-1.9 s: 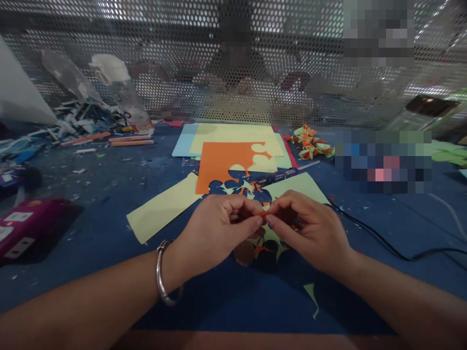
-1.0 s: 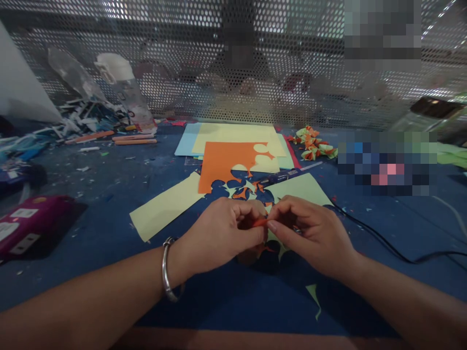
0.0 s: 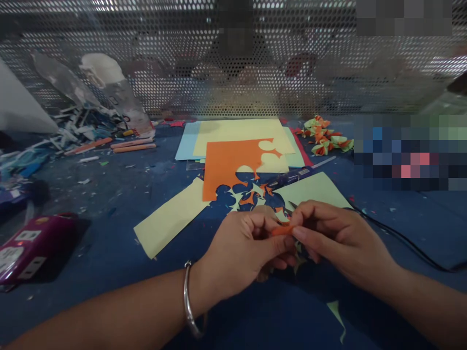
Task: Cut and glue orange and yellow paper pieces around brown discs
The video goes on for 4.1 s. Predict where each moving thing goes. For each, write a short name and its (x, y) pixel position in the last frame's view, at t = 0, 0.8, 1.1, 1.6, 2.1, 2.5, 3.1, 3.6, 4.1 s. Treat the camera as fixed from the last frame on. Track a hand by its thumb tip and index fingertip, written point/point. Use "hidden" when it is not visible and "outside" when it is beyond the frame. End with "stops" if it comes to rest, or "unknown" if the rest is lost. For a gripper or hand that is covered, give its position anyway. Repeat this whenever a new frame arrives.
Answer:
small orange paper circle: (282, 231) (280, 237) (284, 232) (247, 235) (249, 231) (251, 228) (251, 228) (251, 228) hidden
small yellow-green paper circle: hidden hidden hidden hidden (259, 276) (244, 271) (231, 271) (240, 266) (276, 248)
brown cardboard disc: (262, 274) (262, 274) (262, 274) (262, 274) (251, 277) (238, 275) (222, 277) (226, 279) (231, 280)
left hand: (307, 238)/(287, 246) (294, 247)/(285, 258) (288, 237)/(277, 253) (254, 239)/(229, 238) (266, 288)/(259, 270) (247, 280)/(243, 257) (226, 271)/(233, 258) (241, 265)/(245, 261) (285, 242)/(277, 240)
right hand: (288, 227)/(294, 235) (287, 239)/(294, 241) (287, 231)/(292, 234) (290, 240)/(292, 243) (297, 251)/(301, 254) (294, 250)/(301, 254) (291, 250)/(297, 251) (293, 250)/(299, 252) (297, 260)/(285, 251)

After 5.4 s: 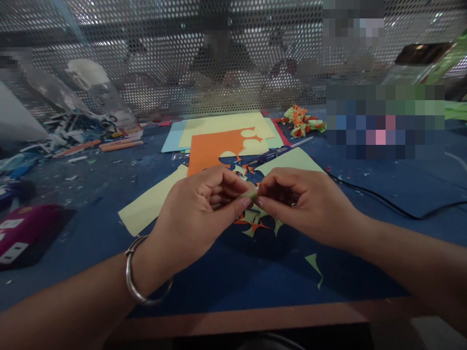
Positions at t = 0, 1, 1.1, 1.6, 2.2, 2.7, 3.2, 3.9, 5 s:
small yellow-green paper circle: (251, 196) (244, 204) (245, 203) (249, 199) (255, 210) (250, 194) (251, 192) (257, 198) (254, 200)
left hand: (257, 202)/(251, 194) (254, 210)/(246, 184) (252, 210)/(242, 184) (253, 203)/(248, 183) (255, 218)/(258, 211) (255, 195)/(245, 195) (253, 193)/(243, 199) (264, 201)/(255, 194) (267, 209)/(260, 199)
right hand: (260, 201)/(263, 205) (256, 208)/(264, 214) (255, 208)/(264, 215) (255, 206)/(265, 213) (267, 217)/(271, 219) (267, 196)/(266, 201) (264, 205)/(255, 202) (262, 200)/(264, 205) (260, 202)/(263, 204)

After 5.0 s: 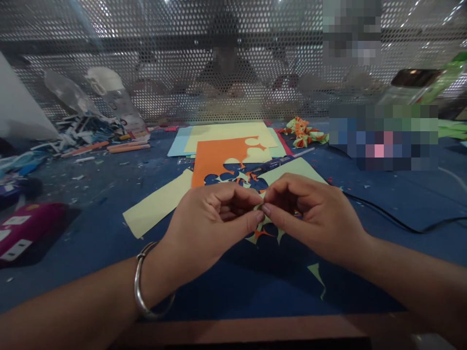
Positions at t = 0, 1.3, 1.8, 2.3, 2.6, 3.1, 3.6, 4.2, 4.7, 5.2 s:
small orange paper circle: hidden hidden hidden (231, 203) (231, 201) (231, 202) (249, 193) (260, 206) (254, 206) (248, 199)
small yellow-green paper circle: (260, 206) (259, 210) (262, 213) (270, 197) (267, 197) (266, 199) (263, 196) (262, 199) (257, 208) (253, 208)
left hand: (273, 216)/(266, 206) (269, 220)/(261, 234) (265, 222)/(264, 237) (236, 187)/(237, 189) (233, 208)/(235, 193) (222, 201)/(230, 200) (245, 202)/(245, 202) (262, 204)/(250, 196) (257, 211)/(245, 194) (253, 203)/(239, 189)
right hand: (265, 209)/(268, 211) (264, 213)/(271, 214) (268, 215)/(273, 219) (275, 195)/(282, 201) (273, 194)/(279, 201) (271, 196)/(278, 203) (272, 196)/(277, 200) (270, 202)/(271, 207) (267, 209)/(266, 210) (261, 205)/(262, 208)

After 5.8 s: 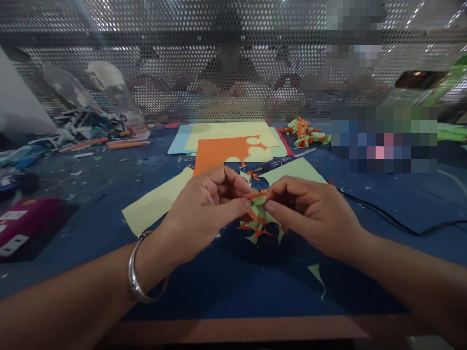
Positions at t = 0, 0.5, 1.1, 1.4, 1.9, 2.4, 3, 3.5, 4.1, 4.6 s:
small orange paper circle: (256, 200) (257, 202) (257, 199) (257, 196) (254, 198) (254, 191) (263, 188) (245, 167) (241, 166) (237, 161)
small yellow-green paper circle: (258, 206) (259, 209) (260, 207) (260, 203) (255, 206) (256, 200) (256, 204) (242, 183) (239, 179) (235, 174)
yellow-green paper sheet with round cutouts: (293, 171) (293, 171) (293, 171) (293, 171) (293, 171) (293, 171) (293, 171) (293, 171) (292, 171) (299, 140)
left hand: (260, 202)/(250, 194) (268, 209)/(250, 181) (267, 206)/(252, 191) (269, 209)/(249, 193) (259, 207)/(243, 188) (256, 202)/(246, 189) (259, 200)/(256, 194) (241, 181)/(236, 177) (239, 179)/(232, 175) (235, 175)/(230, 170)
right hand: (265, 206)/(267, 211) (265, 207)/(270, 214) (266, 205)/(274, 214) (267, 203)/(273, 211) (263, 206)/(263, 210) (265, 191)/(269, 209) (259, 201)/(271, 210) (306, 164)/(310, 162) (304, 168)/(307, 159) (324, 141)/(326, 138)

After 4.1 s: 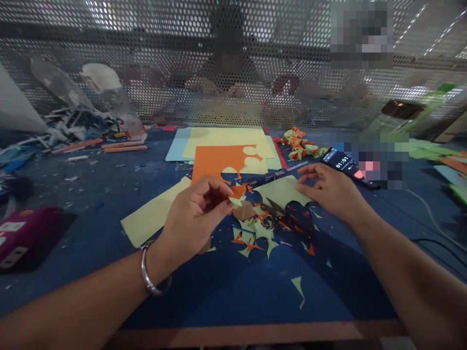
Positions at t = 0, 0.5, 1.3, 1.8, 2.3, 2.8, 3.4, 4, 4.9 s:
yellow-green paper sheet with round cutouts: (283, 193) (291, 170) (255, 233) stops
blue hot glue gun: (270, 176) (273, 176) (278, 177) (278, 179) (283, 167) (279, 172) stops
right hand: (295, 185)/(298, 175) (314, 167)/(316, 163) (284, 191)/(288, 184) (283, 187)/(289, 178) (293, 184)/(303, 170) (291, 190)/(300, 180) (293, 190)/(300, 184) stops

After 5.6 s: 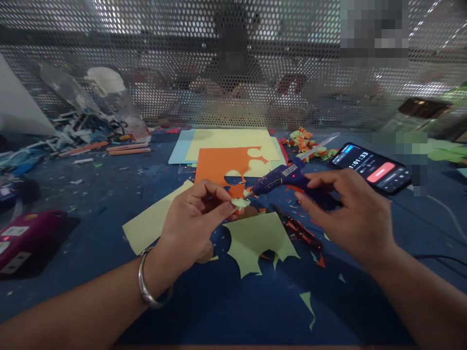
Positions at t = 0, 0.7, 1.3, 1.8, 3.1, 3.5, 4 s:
small orange paper circle: (237, 193) (242, 202) (251, 217) (254, 227) (256, 228) (277, 203) (280, 200)
small yellow-green paper circle: (240, 203) (242, 212) (252, 224) (257, 228) hidden hidden hidden
yellow-green paper sheet with round cutouts: (260, 240) (260, 240) (260, 240) (260, 240) (260, 240) (262, 237) (254, 215)
blue hot glue gun: (286, 175) (282, 190) (275, 196) (275, 196) (275, 196) (275, 196) hidden
left hand: (238, 201)/(226, 199) (247, 211)/(236, 204) (257, 225)/(250, 211) (259, 227)/(257, 214) (259, 232)/(251, 236) (249, 232)/(243, 221) (238, 212)/(230, 205)
right hand: (302, 192)/(310, 188) (285, 199)/(295, 192) (263, 229)/(265, 222) (266, 223)/(267, 227) (265, 228)/(268, 237) (284, 203)/(288, 213) (289, 202)/(294, 211)

